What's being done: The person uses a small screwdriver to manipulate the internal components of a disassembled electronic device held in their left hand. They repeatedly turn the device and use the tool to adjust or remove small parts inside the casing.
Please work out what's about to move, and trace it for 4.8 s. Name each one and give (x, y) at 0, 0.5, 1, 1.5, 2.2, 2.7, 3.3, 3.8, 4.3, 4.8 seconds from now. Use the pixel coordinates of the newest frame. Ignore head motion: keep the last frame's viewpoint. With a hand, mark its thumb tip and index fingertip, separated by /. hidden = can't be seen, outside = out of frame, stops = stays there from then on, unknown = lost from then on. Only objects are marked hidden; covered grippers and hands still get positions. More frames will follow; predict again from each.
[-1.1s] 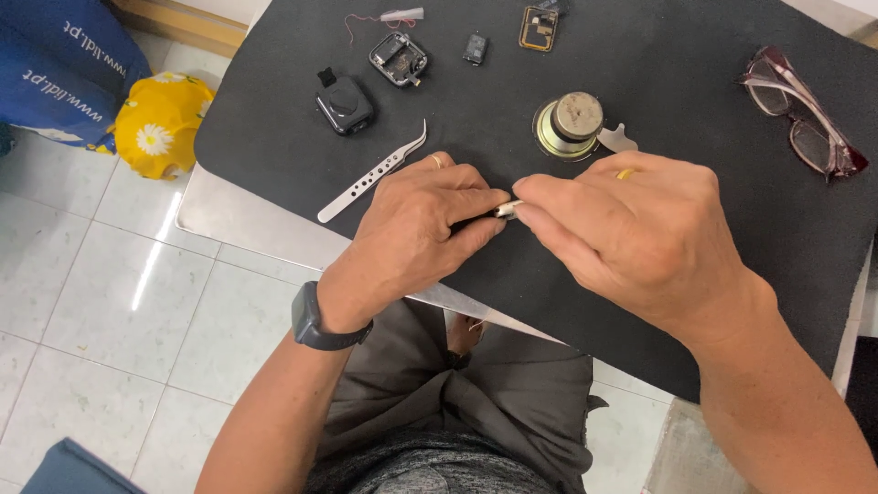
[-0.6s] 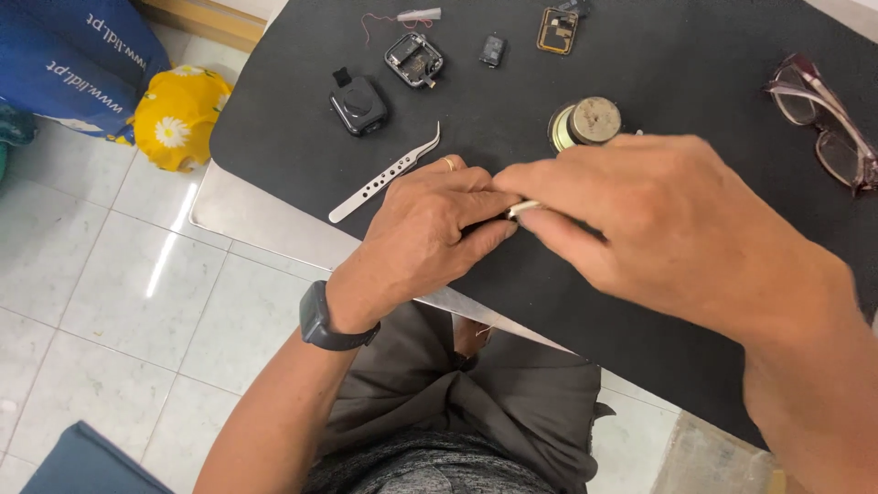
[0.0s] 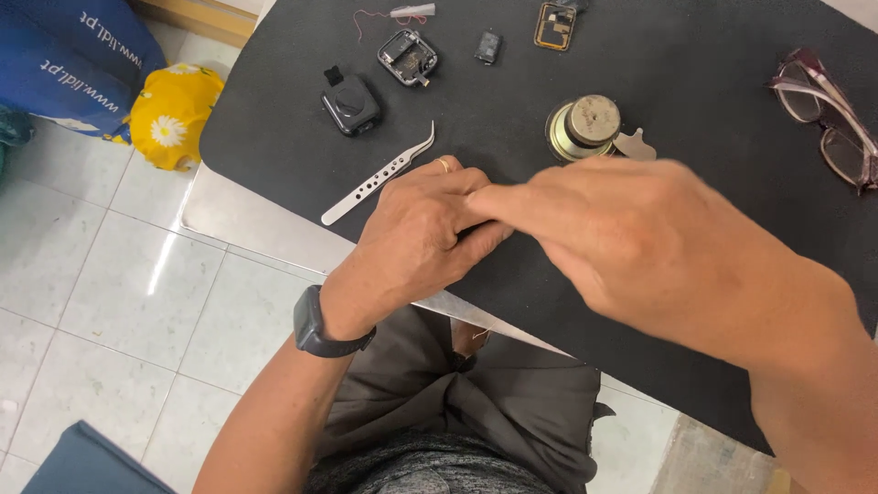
left hand: (512, 216)/(484, 224) (510, 220)/(512, 211) (510, 219)/(506, 215) (509, 219)/(509, 211) (509, 218)/(517, 205) stops
right hand: (549, 212)/(499, 216) (551, 198)/(513, 191) (549, 198)/(506, 191) (522, 181)/(525, 192) (541, 187)/(528, 178) (521, 191)/(533, 196) (554, 193)/(511, 188) (554, 185)/(521, 185) (538, 188)/(521, 186) (547, 196)/(514, 180)

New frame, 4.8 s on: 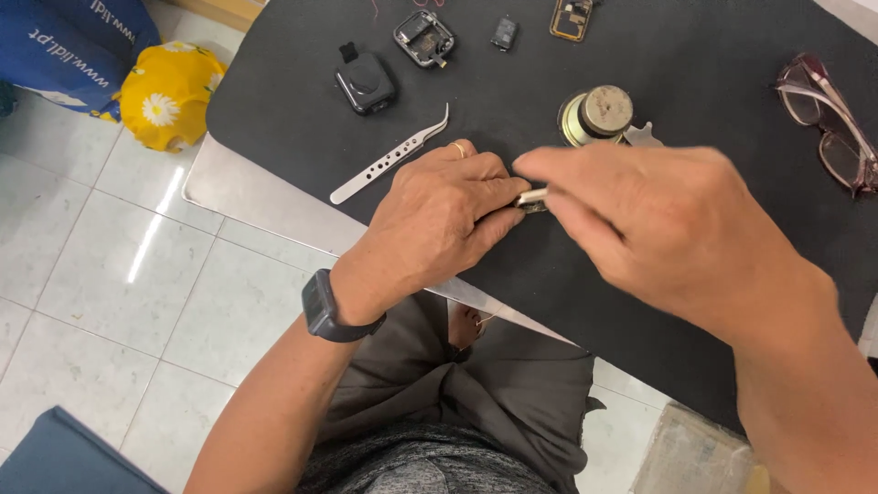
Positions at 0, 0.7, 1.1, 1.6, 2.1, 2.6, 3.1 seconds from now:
right hand: (565, 183)/(534, 165) (564, 181)/(534, 178) (555, 172)/(551, 177) (567, 184)/(551, 167) (568, 180)/(545, 190) (559, 186)/(546, 192) (544, 175)/(551, 189)

